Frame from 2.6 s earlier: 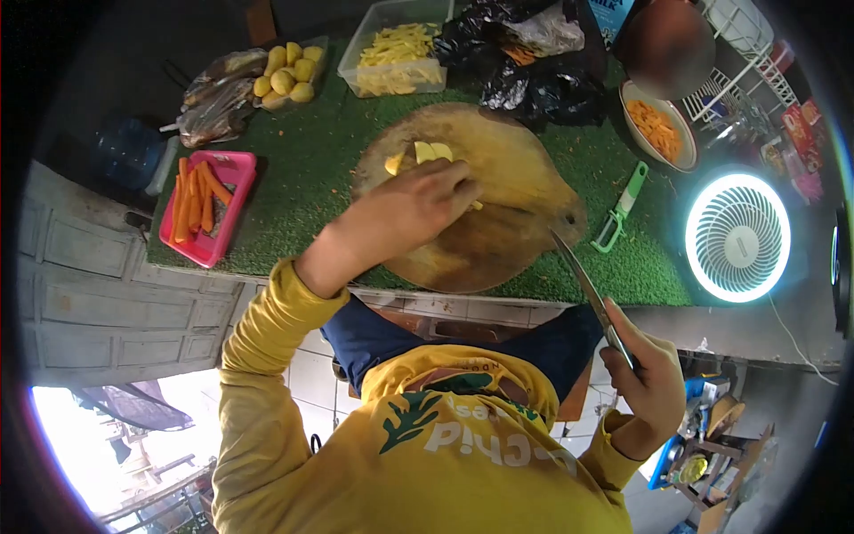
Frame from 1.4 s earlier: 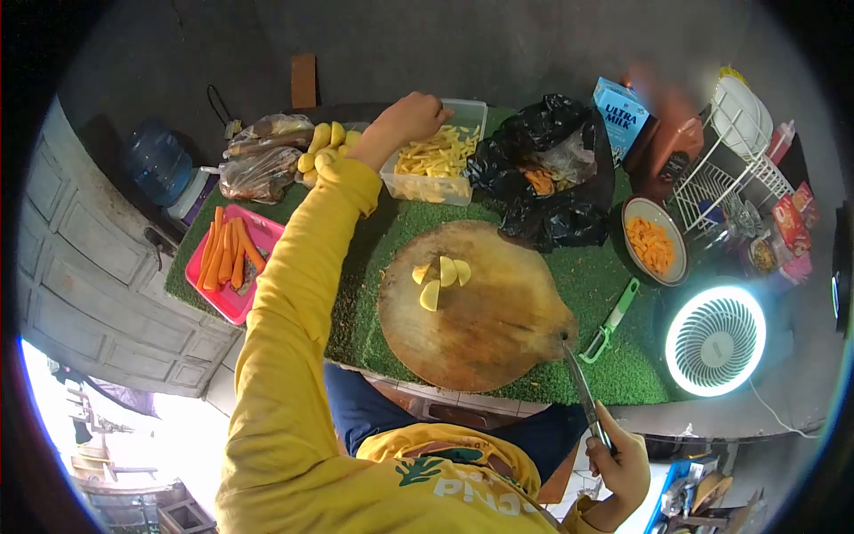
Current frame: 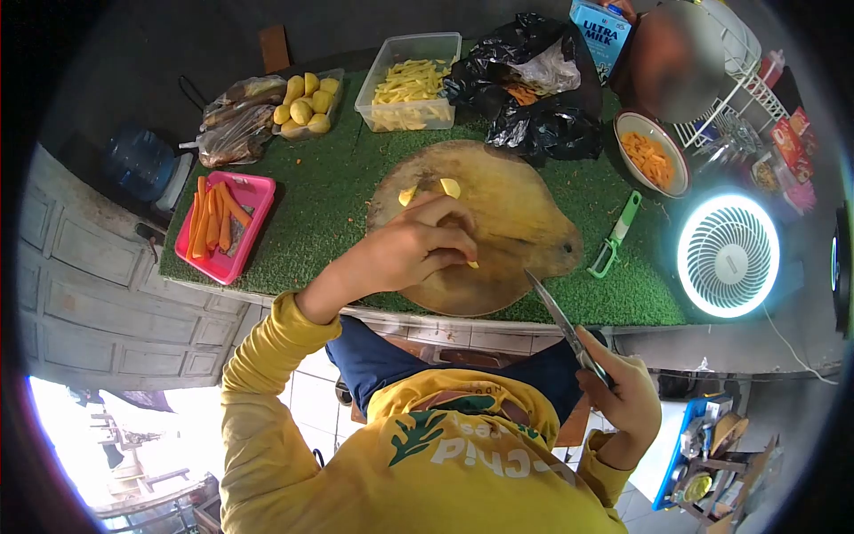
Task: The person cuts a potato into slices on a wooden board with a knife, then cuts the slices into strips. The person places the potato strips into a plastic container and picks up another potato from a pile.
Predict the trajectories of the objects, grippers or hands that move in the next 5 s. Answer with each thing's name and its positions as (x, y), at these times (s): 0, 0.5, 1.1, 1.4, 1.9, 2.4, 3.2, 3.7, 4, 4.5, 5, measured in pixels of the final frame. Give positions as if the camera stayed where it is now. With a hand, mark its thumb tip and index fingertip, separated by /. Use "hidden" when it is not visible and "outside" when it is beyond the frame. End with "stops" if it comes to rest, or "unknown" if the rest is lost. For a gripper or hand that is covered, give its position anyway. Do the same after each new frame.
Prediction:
kitchen knife: (566, 327) (503, 270) (482, 263) (486, 259) (474, 251) (480, 272) (595, 301) (598, 292) (598, 295) (606, 310) (596, 300)
half-round potato slice: (471, 262) (469, 241) (468, 240) (468, 239) (467, 240) (471, 248) (470, 250) (467, 257) hidden hidden hidden
left hand: (457, 256)/(469, 248) (464, 259)/(460, 228) (464, 256)/(457, 231) (464, 257)/(456, 232) (459, 257)/(454, 232) (455, 268)/(478, 235) (441, 249)/(470, 240) (443, 262)/(467, 246) (429, 140)/(439, 126) (428, 60)/(409, 70) (447, 204)/(459, 186)
right hand: (582, 382)/(580, 328) (508, 337)/(516, 279) (486, 336)/(501, 273) (489, 327)/(507, 266) (476, 324)/(492, 263) (494, 329)/(488, 272) (611, 369)/(614, 311) (610, 357)/(612, 299) (609, 356)/(612, 302) (612, 369)/(619, 317) (603, 361)/(608, 308)

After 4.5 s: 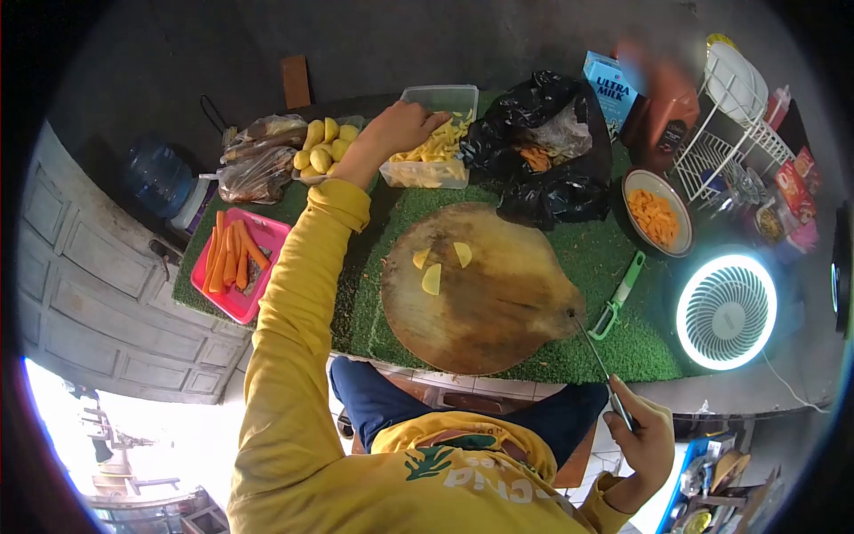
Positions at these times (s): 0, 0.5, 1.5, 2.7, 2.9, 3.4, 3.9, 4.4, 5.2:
kitchen knife: (603, 370) (594, 361) (514, 334) (498, 304) (500, 308) (495, 299) (513, 353) (554, 367) (529, 348)
half-round potato slice: (462, 254) (464, 260) (492, 287) (483, 283) (486, 283) (485, 277) (488, 276) (489, 274) (516, 321)
left hand: (445, 118)/(427, 125) (458, 268)/(471, 250) (495, 304)/(480, 297) (478, 294)/(476, 284) (475, 291)/(475, 278) (473, 289)/(476, 276) (481, 284)/(490, 262) (486, 281)/(483, 269) (510, 326)/(518, 316)
right hand: (605, 424)/(615, 377) (597, 417)/(605, 369) (508, 385)/(524, 340) (496, 362)/(515, 313) (497, 369)/(517, 319) (490, 364)/(514, 313) (519, 406)/(526, 367) (556, 414)/(563, 371) (544, 394)/(532, 355)

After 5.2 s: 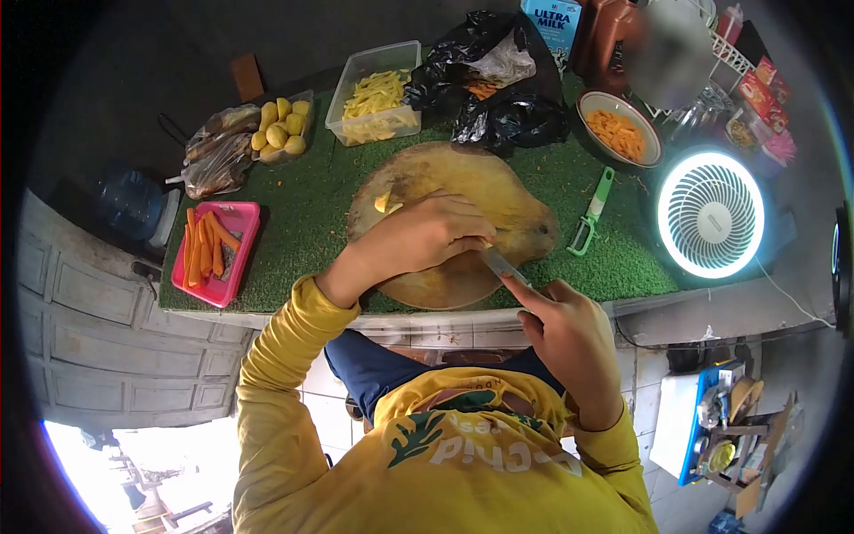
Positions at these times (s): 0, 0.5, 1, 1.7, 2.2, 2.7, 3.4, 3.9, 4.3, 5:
kitchen knife: (504, 270) (542, 254) (537, 246) (551, 232) (564, 234) (574, 249) (474, 240) (458, 244) (453, 233) (449, 239)
half-round potato slice: (486, 244) (456, 241) hidden hidden hidden hidden hidden hidden hidden hidden
half-round potato slice: (394, 208) (394, 208) (394, 208) (394, 208) (394, 208) (394, 208) (438, 222) (440, 220) stops
left hand: (480, 249)/(486, 239) (449, 251)/(452, 234) (440, 244)/(453, 224) (439, 256)/(453, 228) (362, 69)/(368, 58) (371, 127)/(372, 117) (433, 241)/(427, 209) (440, 242)/(429, 220) stops
right hand: (531, 318)/(508, 275) (558, 309)/(551, 259) (553, 303)/(549, 248) (553, 281)/(559, 234) (568, 289)/(575, 243) (575, 302)/(582, 258) (486, 301)/(490, 247) (471, 307)/(477, 251) (465, 300)/(473, 242) (460, 299)/(462, 249)

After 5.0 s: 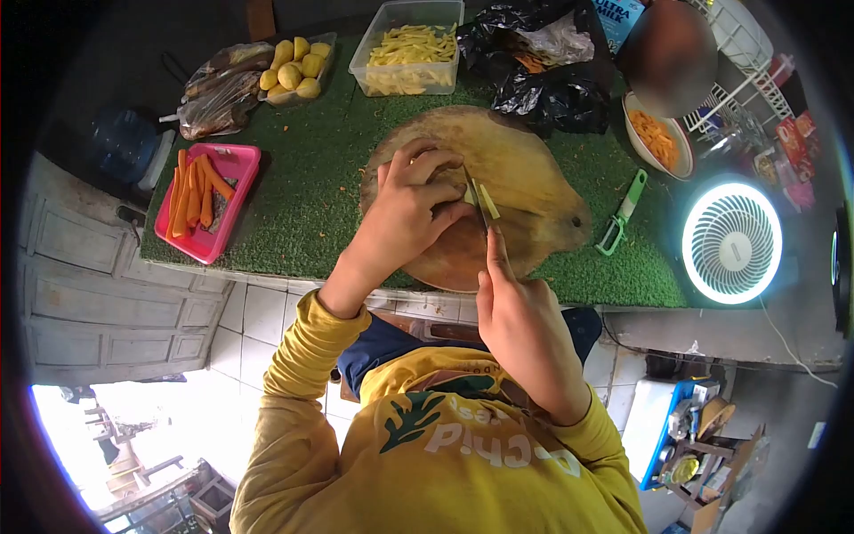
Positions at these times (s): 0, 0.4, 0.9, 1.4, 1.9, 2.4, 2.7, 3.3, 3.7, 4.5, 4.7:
kitchen knife: (482, 216) (532, 297) (574, 291) (567, 284) (561, 286) (563, 291) (557, 286) (558, 286) (580, 287) (548, 265) (540, 255)
half-round potato slice: (478, 199) (484, 205) (483, 206) (483, 208) (495, 215) (458, 215) (453, 229) hidden hidden hidden hidden
small potato end piece: (413, 166) (413, 166) (413, 166) (413, 166) (413, 166) (413, 166) (413, 166) (413, 166) (413, 166) (421, 172) (448, 193)
left hand: (461, 213)/(457, 197) (465, 210)/(482, 190) (469, 209)/(476, 195) (468, 210)/(482, 191) (469, 239)/(495, 217) (444, 210)/(458, 195) (446, 231)/(453, 224) (434, 89)/(432, 80) (420, 25)/(418, 25) (417, 179)/(426, 163) (441, 196)/(453, 176)
right hand: (484, 284)/(495, 230) (542, 366)/(552, 306) (573, 352)/(585, 297) (569, 349)/(579, 294) (567, 345)/(573, 294) (569, 346)/(574, 297) (566, 341)/(569, 292) (567, 345)/(569, 295) (584, 345)/(590, 294) (557, 323)/(561, 271) (549, 320)/(553, 266)

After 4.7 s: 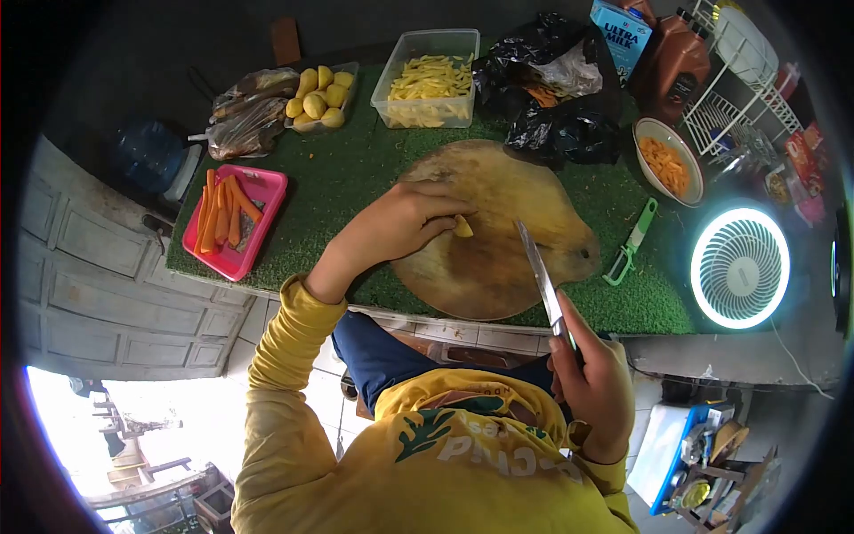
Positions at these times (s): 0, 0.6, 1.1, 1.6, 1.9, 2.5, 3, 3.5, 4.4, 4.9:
kitchen knife: (547, 286) (481, 257) (475, 252) (475, 258) (469, 251) (560, 306) (579, 305) (600, 309) (596, 307) (596, 293)
small potato end piece: (462, 227) (465, 227) (463, 228) (461, 228) (464, 226) (464, 225) (460, 113) hidden hidden hidden
left hand: (456, 229)/(468, 210) (452, 236)/(452, 222) (453, 235)/(451, 222) (450, 237)/(447, 223) (449, 238)/(448, 225) (457, 233)/(464, 219) (456, 121)/(461, 109) (433, 62)/(428, 58) (360, 48)/(365, 38) (334, 84)/(327, 61)
right hand: (553, 348)/(560, 297) (485, 322)/(498, 263) (484, 318)/(498, 260) (482, 322)/(495, 262) (478, 320)/(493, 259) (569, 373)/(575, 319) (588, 359)/(591, 311) (604, 354)/(608, 310) (603, 350)/(605, 302) (600, 339)/(601, 293)

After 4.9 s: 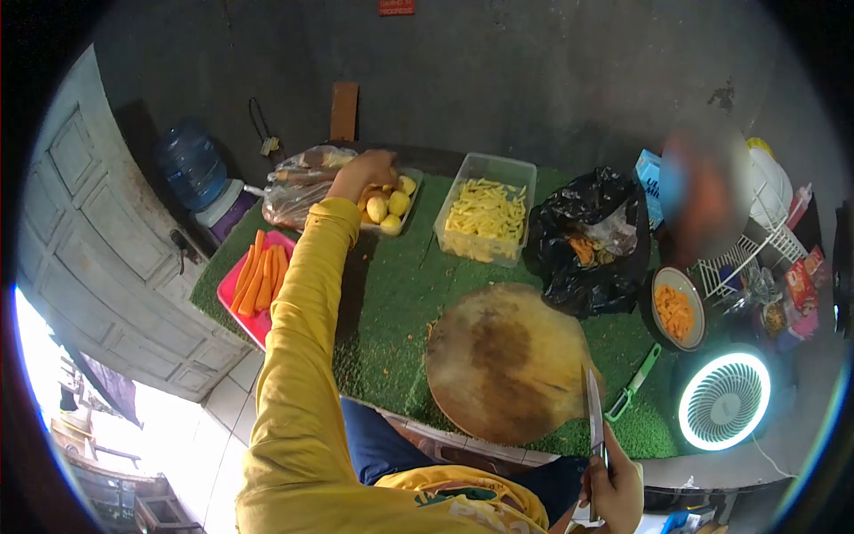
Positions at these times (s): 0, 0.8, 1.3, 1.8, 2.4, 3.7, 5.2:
kitchen knife: (596, 427) (600, 425) (585, 409) (565, 401) (537, 387) (540, 386) (544, 382)
large peeled potato: hidden (400, 150) (544, 371) (541, 375) stops
left hand: (396, 186)/(393, 159) (400, 172)/(408, 139) (543, 404)/(556, 359) (535, 384)/(546, 348) (530, 392)/(537, 351) (531, 387)/(535, 350) (526, 383)/(536, 354)
right hand: (594, 463)/(601, 427) (601, 458)/(606, 420) (577, 452)/(590, 416) (540, 452)/(579, 405) (513, 464)/(542, 421) (517, 450)/(548, 400) (520, 443)/(547, 392)

